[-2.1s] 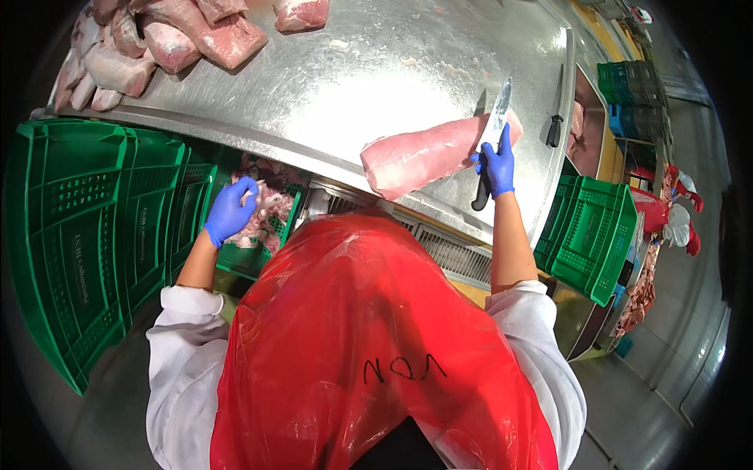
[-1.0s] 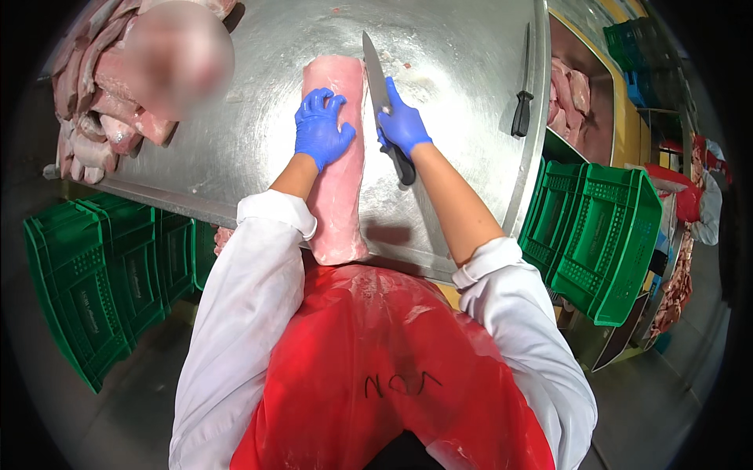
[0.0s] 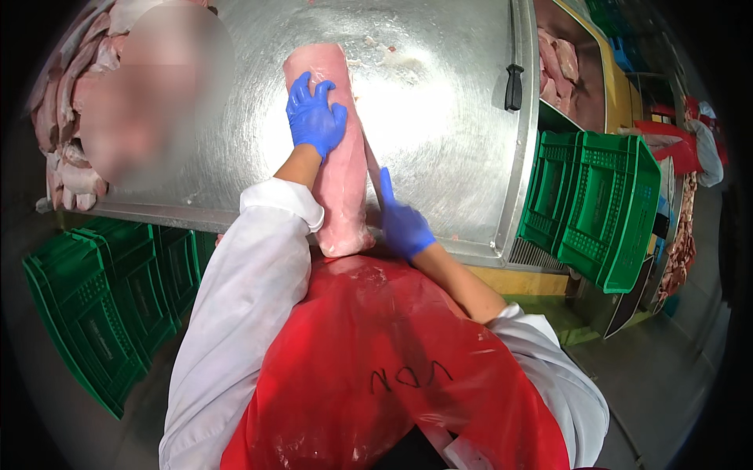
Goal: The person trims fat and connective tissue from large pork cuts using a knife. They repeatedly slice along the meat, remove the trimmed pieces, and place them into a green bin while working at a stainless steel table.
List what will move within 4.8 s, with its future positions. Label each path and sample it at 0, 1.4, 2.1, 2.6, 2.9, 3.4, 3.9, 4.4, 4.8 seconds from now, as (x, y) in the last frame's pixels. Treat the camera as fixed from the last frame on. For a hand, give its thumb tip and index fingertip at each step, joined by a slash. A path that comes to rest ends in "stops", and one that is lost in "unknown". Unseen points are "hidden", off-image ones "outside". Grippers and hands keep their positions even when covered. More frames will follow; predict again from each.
large black-handled knife: (379, 188) (488, 199) (445, 180) (443, 221) (435, 204) (340, 102) (337, 176) (455, 217) (479, 268)
trimmed pink pork loin: (334, 153) (296, 128) (296, 128) (347, 114) (349, 101) (330, 119) hidden hidden hidden
pork loin half: hidden hidden hidden hidden hidden hidden (257, 111) outside hidden
pork loin half: hidden hidden hidden hidden hidden hidden (378, 110) (378, 110) (351, 116)
left hand: (339, 104)/(331, 84) (382, 146)/(388, 138) (215, 225)/(218, 208) (344, 137)/(358, 91) (280, 121)/(285, 94) (293, 147)/(290, 125) (264, 118)/(251, 94) (462, 7)/outside (356, 115)/(346, 79)
right hand: (390, 216)/(391, 170) (481, 218)/(503, 183) (446, 205)/(459, 166) (432, 245)/(454, 221) (413, 235)/(441, 214) (342, 125)/(352, 122) (351, 206)/(355, 198) (450, 241)/(452, 232) (475, 279)/(474, 273)

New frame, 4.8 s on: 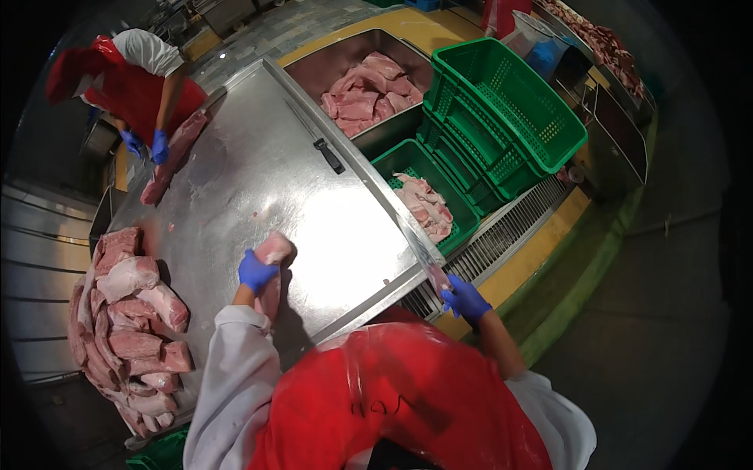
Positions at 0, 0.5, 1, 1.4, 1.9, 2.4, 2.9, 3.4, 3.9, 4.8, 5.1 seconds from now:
large black-handled knife: (439, 280) (416, 250) (363, 275) (365, 302) (341, 300) (377, 285) (425, 254) (409, 258) (377, 251) (265, 220) (259, 212)
pork loin half: (269, 270) (279, 71) hidden hidden hidden hidden hidden hidden hidden hidden hidden
pork loin with white fat cap: (127, 278) (127, 278) (119, 287) (123, 280) (150, 334) (211, 332) (265, 293) (267, 267) (253, 277) (245, 261) (243, 259)
left hand: (274, 266)/(254, 251) (241, 122)/(242, 115) (150, 272)/(152, 281) (148, 267)/(148, 264) (199, 354)/(203, 337) (277, 314)/(277, 302) (284, 306)/(273, 302) (258, 235)/(221, 230) (241, 246)/(220, 237) (258, 244)/(234, 222) unknown
right hand: (442, 291)/(441, 287) (424, 266)/(423, 260) (376, 297)/(376, 291) (370, 323)/(373, 317) (353, 320)/(352, 313) (391, 304)/(393, 301) (435, 274)/(434, 266) (425, 281)/(423, 268) (390, 270)/(391, 266) (264, 226)/(259, 199) (259, 220)/(253, 197)

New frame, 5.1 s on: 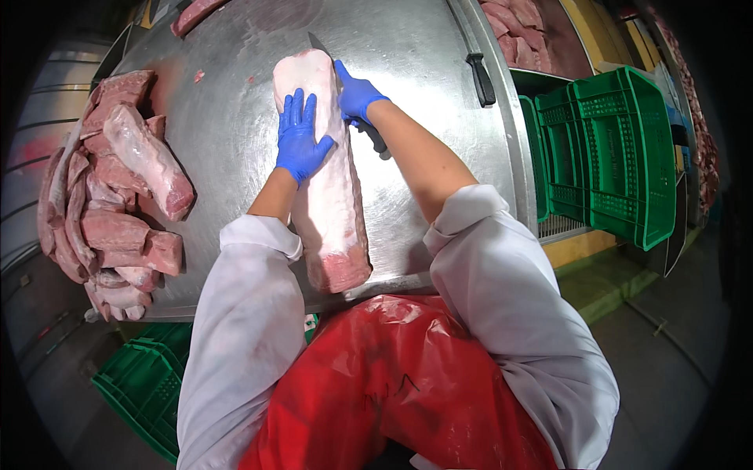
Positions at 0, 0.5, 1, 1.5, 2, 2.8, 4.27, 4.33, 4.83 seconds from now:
large black-handled knife: (347, 94) (353, 141) (370, 201) (364, 277) (486, 302) (490, 190) (304, 269) (309, 273) (346, 300)
pork loin with white fat cap: (322, 166) (317, 156) (317, 157) (318, 164) (310, 147) (355, 160) (323, 213) stops
long strip of pork trimming: hidden hidden hidden hidden hidden (353, 107) (187, 352) (190, 350) (182, 363)
right hand: (345, 106)/(344, 72) (353, 143)/(347, 105) (363, 197)/(363, 155) (369, 289)/(372, 249) (484, 326)/(500, 289) (487, 209)/(499, 165) (314, 277)/(287, 250) (329, 281)/(299, 257) (358, 298)/(321, 287)

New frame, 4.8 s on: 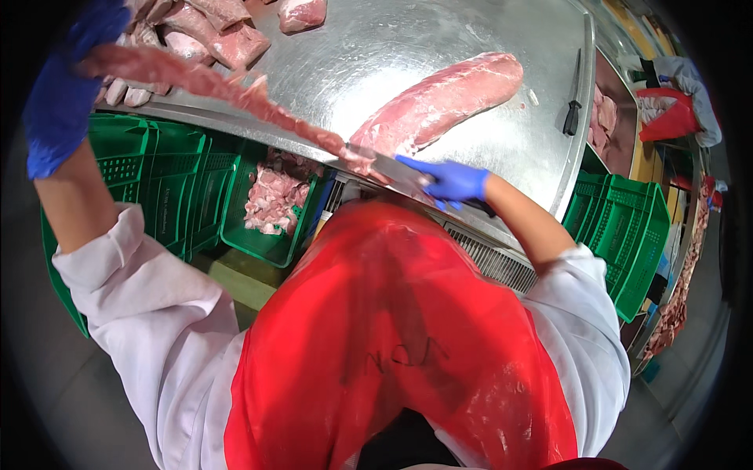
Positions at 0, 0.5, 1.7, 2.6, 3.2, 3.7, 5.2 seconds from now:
large black-handled knife: (412, 179) (426, 132) (490, 101) (518, 142) (463, 118) (463, 106) (442, 119)
pork loin with white fat cap: (433, 108) (433, 108) (440, 110) (453, 97) (436, 102) (434, 105) (434, 96)
long strip of pork trimming: (229, 92) (148, 236) hidden hidden hidden hidden hidden
narrow pork trimming: hidden hidden hidden hidden hidden (444, 69) (409, 54)
right hand: (426, 183)/(398, 153) (432, 145)/(424, 108) (483, 106)/(494, 84) (508, 152)/(532, 130) (466, 113)/(471, 85) (462, 107)/(462, 79) (440, 114)/(430, 86)

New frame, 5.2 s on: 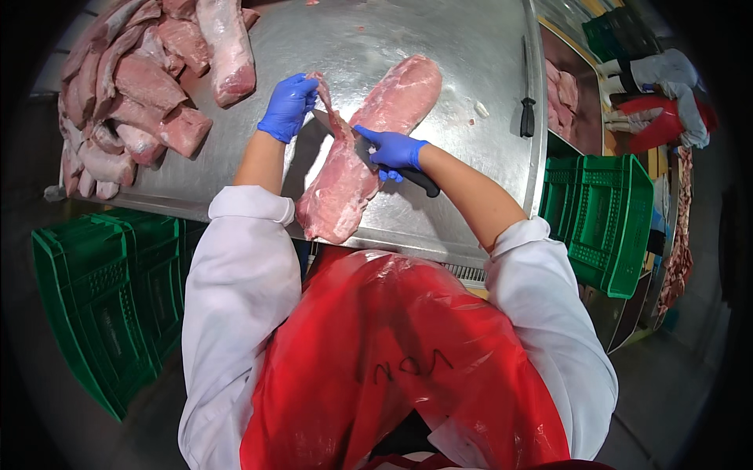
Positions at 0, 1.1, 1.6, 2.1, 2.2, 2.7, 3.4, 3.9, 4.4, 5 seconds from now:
large black-handled knife: (382, 162) (365, 84) (411, 92) (415, 128) (378, 109) (385, 129) (398, 146) (475, 193) (354, 135) (391, 186)
pork loin with white fat cap: (368, 141) (360, 158) (381, 154) (404, 183) (404, 180) (404, 180) (404, 180) (403, 177) (410, 179) (405, 169)
narrow pork trimming: (329, 108) (229, 287) hidden hidden hidden hidden hidden hidden hidden hidden
left hand: (313, 79)/(314, 84) (215, 301)/(212, 296) (326, 210)/(331, 176) (316, 160)/(318, 129) (314, 161)/(305, 131) (274, 171)/(255, 153) (254, 178)/(244, 165) (346, 158)/(338, 167) (347, 147)/(348, 154) (336, 149)/(338, 153)
right hand: (378, 159)/(362, 130) (366, 100)/(348, 67) (412, 105)/(410, 70) (422, 147)/(421, 108) (392, 126)/(380, 92) (409, 141)/(379, 116) (416, 157)/(388, 131) (486, 210)/(472, 166) (371, 152)/(355, 118) (402, 188)/(383, 159)

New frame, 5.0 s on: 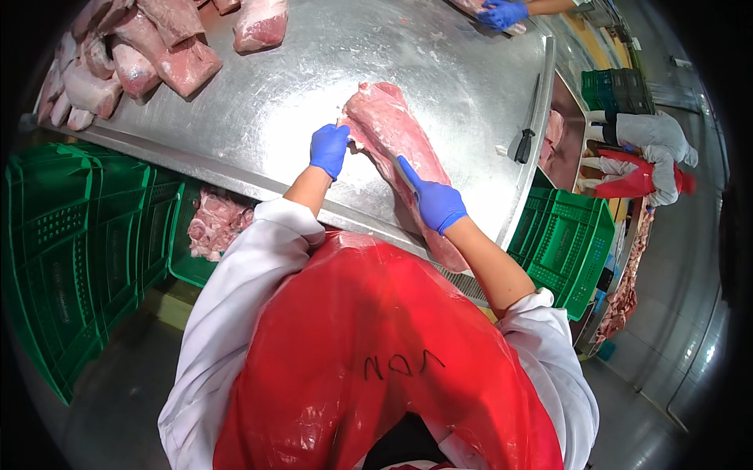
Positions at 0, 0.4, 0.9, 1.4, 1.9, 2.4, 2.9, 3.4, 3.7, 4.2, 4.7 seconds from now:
large black-handled knife: (400, 179) (423, 228) (375, 150) (438, 209) (416, 196) (475, 208) (463, 197) (406, 154) (433, 194) (457, 247) (456, 242)
pork loin with white fat cap: (408, 167) (408, 167) (408, 167) (408, 167) (408, 167) (408, 167) (408, 157) (411, 142) stops
fatty flap of pork trimming: (356, 133) (352, 139) (357, 137) (367, 130) (378, 128) (168, 213) hidden hidden hidden hidden hidden
short pork trimming: hidden hidden hidden hidden hidden hidden hidden (395, 170) (400, 177) (398, 193) (380, 198)
left hand: (350, 128)/(351, 133) (332, 124)/(334, 130) (343, 119)/(344, 122) (368, 120)/(366, 123) (355, 114)/(355, 107) (158, 232)/(151, 229) (407, 180)/(403, 189) (389, 161)/(389, 166) (386, 163)/(387, 168) (374, 185)/(373, 191) (362, 189)/(361, 194)
right hand: (410, 184)/(399, 151) (438, 249)/(428, 213) (389, 163)/(379, 131) (440, 213)/(422, 187) (438, 217)/(415, 186) (472, 230)/(482, 198) (459, 220)/(477, 192) (418, 173)/(416, 138) (440, 206)/(431, 178) (471, 266)/(461, 236) (475, 263)/(463, 237)

